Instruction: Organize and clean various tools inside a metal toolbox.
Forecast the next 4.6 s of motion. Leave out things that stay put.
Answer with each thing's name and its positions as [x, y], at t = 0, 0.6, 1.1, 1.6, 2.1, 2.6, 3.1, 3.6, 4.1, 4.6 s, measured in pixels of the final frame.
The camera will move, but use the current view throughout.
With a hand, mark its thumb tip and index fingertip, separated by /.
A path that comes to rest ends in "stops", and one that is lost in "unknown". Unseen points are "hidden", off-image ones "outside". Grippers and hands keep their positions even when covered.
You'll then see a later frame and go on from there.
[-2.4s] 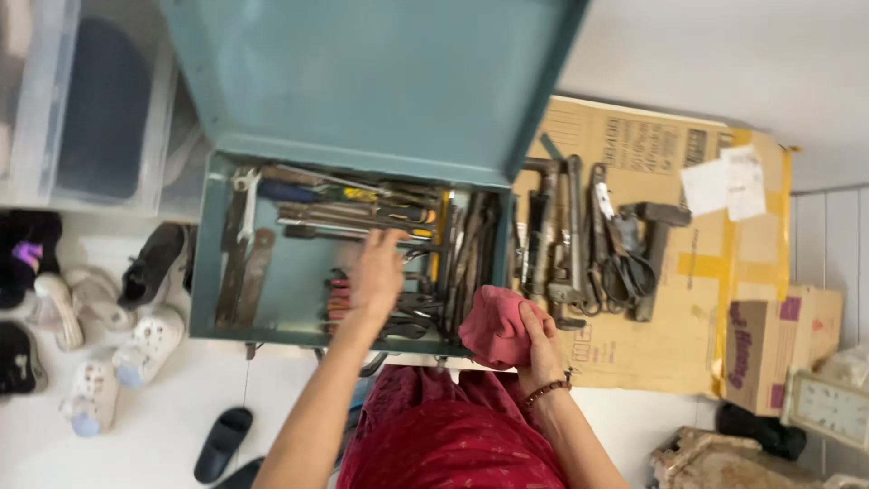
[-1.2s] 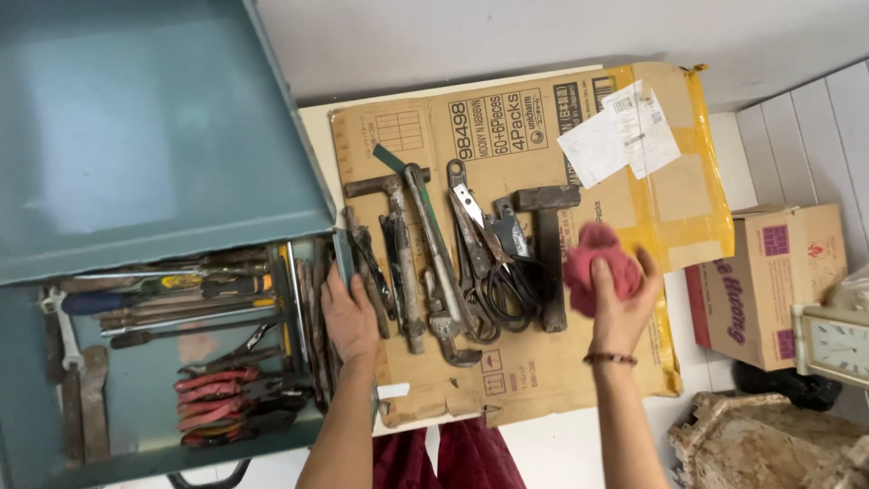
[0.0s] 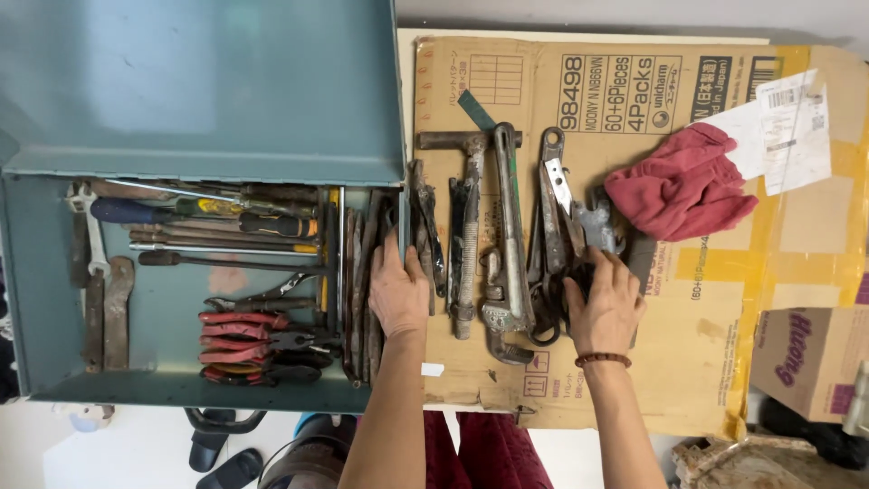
black-handled scissors: [550, 278] [555, 281] [571, 282] [508, 291] stops
flat gray open-ended spanner: [597, 231] [597, 231] [597, 231] [597, 231] [597, 231] [610, 238] [587, 233] [538, 240] stops
right hand: [568, 281]/[594, 248] [552, 274]/[586, 267] [587, 284]/[618, 283] [550, 278]/[566, 259] [552, 272]/[554, 264] [594, 269]/[629, 251] [575, 269]/[609, 253] [531, 289]/[547, 273] [547, 279]/[545, 274] [551, 243]/[572, 238]

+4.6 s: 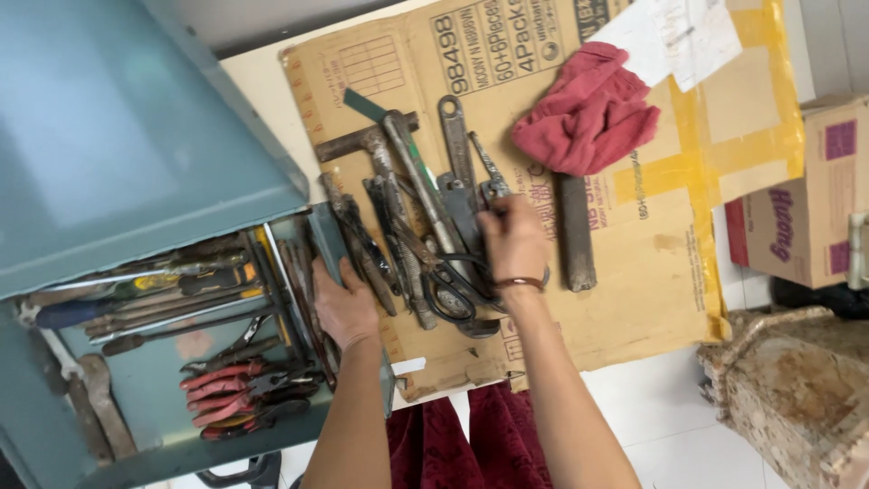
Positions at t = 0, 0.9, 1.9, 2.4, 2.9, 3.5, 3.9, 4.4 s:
tapered metal file: [497, 186] [503, 200] [311, 331] [298, 330] [311, 294] hidden hidden hidden
left hand: [342, 260]/[325, 255] [339, 258]/[323, 251] [330, 316]/[308, 287] [239, 408]/[230, 387] [251, 403]/[249, 380] [394, 323]/[388, 268] [443, 299]/[384, 231] [442, 294]/[379, 234]
right hand: [482, 215]/[501, 205] [529, 223]/[544, 220] [383, 361]/[384, 350] [341, 335]/[346, 319] [350, 331]/[349, 310] [452, 331]/[455, 319] [552, 290]/[561, 283] [531, 270]/[536, 264]

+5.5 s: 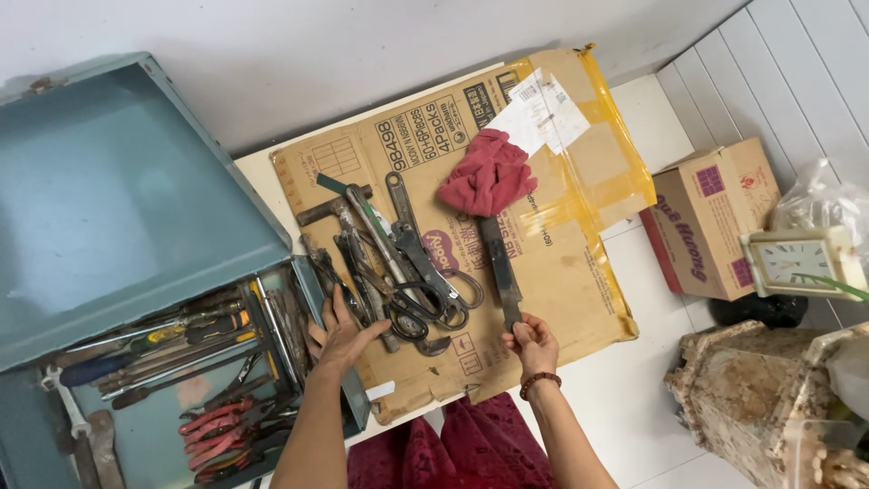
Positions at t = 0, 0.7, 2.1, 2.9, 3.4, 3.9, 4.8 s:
flat metal bar with holes: [508, 292] [512, 288] [265, 395] [185, 423] [138, 458] [155, 448] [134, 458]
left hand: [391, 323]/[334, 284] [386, 325]/[333, 283] [267, 408]/[258, 388] [212, 458]/[196, 436] outside/[139, 480] [155, 488]/[157, 476] outside/[137, 480]
right hand: [518, 324]/[518, 317] [518, 332]/[519, 326] [281, 442]/[287, 429] [288, 434]/[289, 425] [299, 427]/[298, 420] [294, 420]/[294, 413] [289, 414]/[288, 406]

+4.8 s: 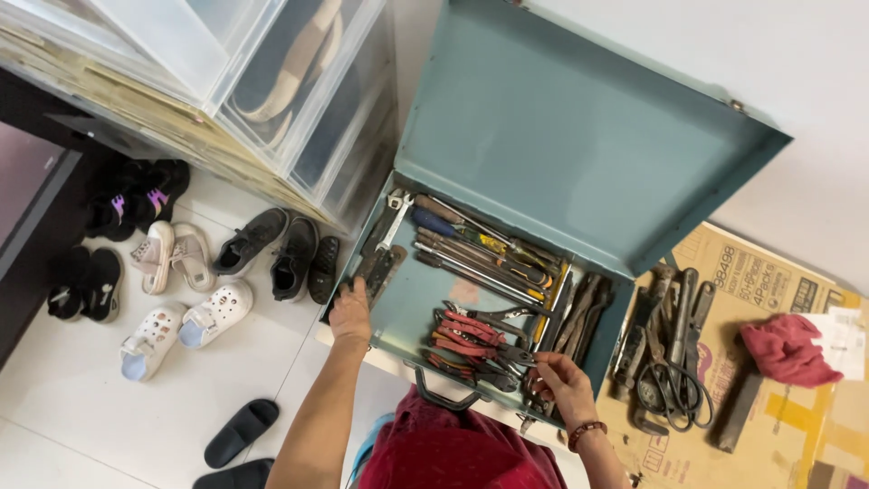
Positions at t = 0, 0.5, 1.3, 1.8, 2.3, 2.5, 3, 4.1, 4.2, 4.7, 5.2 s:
black-handled scissors: [663, 380] [663, 380] [663, 380] [663, 380] [663, 380] [663, 380] [663, 380] [639, 339] [638, 333] [634, 339] [634, 339]
flat metal bar with holes: [379, 272] [374, 267] [388, 266] [403, 248] stops
left hand: [357, 299]/[358, 286] [363, 288]/[356, 279] [364, 289]/[365, 283] [364, 299]/[368, 284] [507, 299]/[521, 273] [579, 324]/[598, 299] [627, 343]/[649, 302] [615, 306]/[622, 266] stops
right hand: [544, 366]/[538, 358] [562, 378]/[557, 372] [553, 381]/[547, 375] [548, 381]/[543, 375] [580, 376]/[581, 367] [612, 387]/[616, 377] [655, 416]/[658, 410] [650, 366]/[674, 355] [651, 359]/[668, 348] [688, 362]/[709, 359] [687, 379]/[683, 382]

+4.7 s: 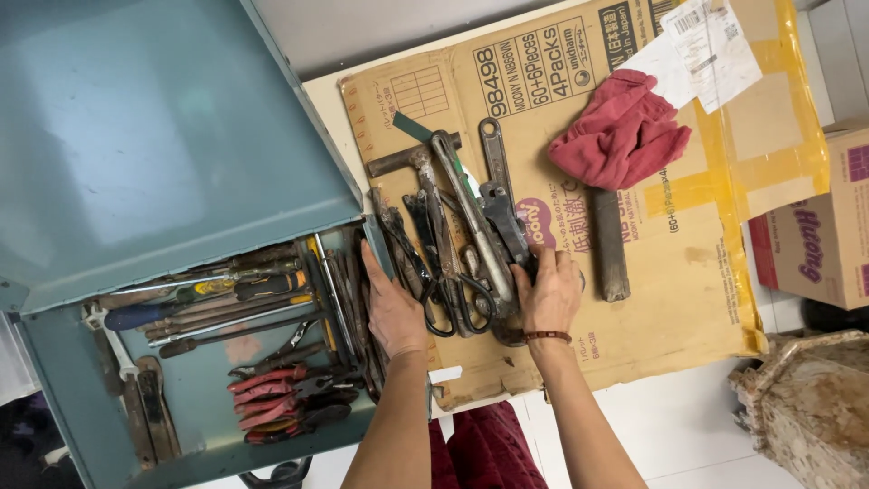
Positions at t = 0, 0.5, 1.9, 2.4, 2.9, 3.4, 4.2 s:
flat gray open-ended spanner: [505, 224] [527, 239] [508, 250] [500, 264] [477, 294] [293, 364] [103, 378]
left hand: [396, 282]/[357, 245] [393, 278]/[355, 241] [385, 286]/[348, 248] [383, 288]/[344, 249] [406, 303]/[347, 271] [324, 405]/[320, 384] [163, 394]/[131, 391]
right hand: [516, 268]/[536, 248] [542, 268]/[546, 267] [510, 297]/[509, 281] [502, 312]/[501, 302] [475, 355]/[480, 324] [350, 409]/[347, 382] [337, 399]/[334, 383]

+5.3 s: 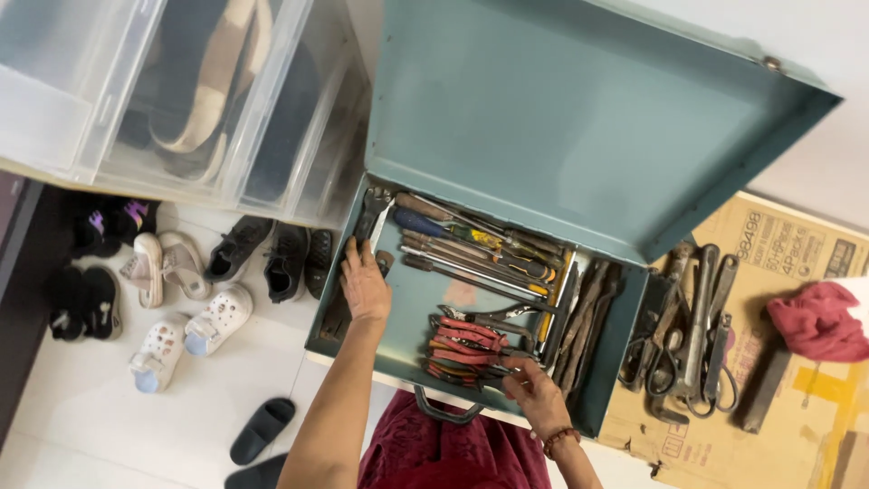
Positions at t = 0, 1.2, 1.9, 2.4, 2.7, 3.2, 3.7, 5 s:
red cloth: [819, 322] [819, 322] [819, 322] [819, 322] [820, 305] [792, 371] [725, 401] [567, 401]
flat gray open-ended spanner: [368, 221] [468, 231] hidden hidden hidden hidden hidden hidden
flat black spanner: [716, 356] [738, 354] [710, 351] [731, 342] [736, 341] [708, 342] [718, 449] hidden
left hand: [382, 283]/[365, 240] [647, 387]/[675, 331] [704, 374]/[709, 346] [696, 344]/[685, 331] [719, 345]/[723, 347] [688, 362]/[686, 333] [704, 424]/[711, 395] [558, 396]/[569, 379]
right hand: [509, 381]/[507, 366] [712, 400]/[716, 402] [695, 375]/[703, 381] [721, 386]/[739, 379] [790, 318]/[867, 303] [840, 390]/[862, 363] [774, 396]/[783, 377] [570, 416]/[587, 373]

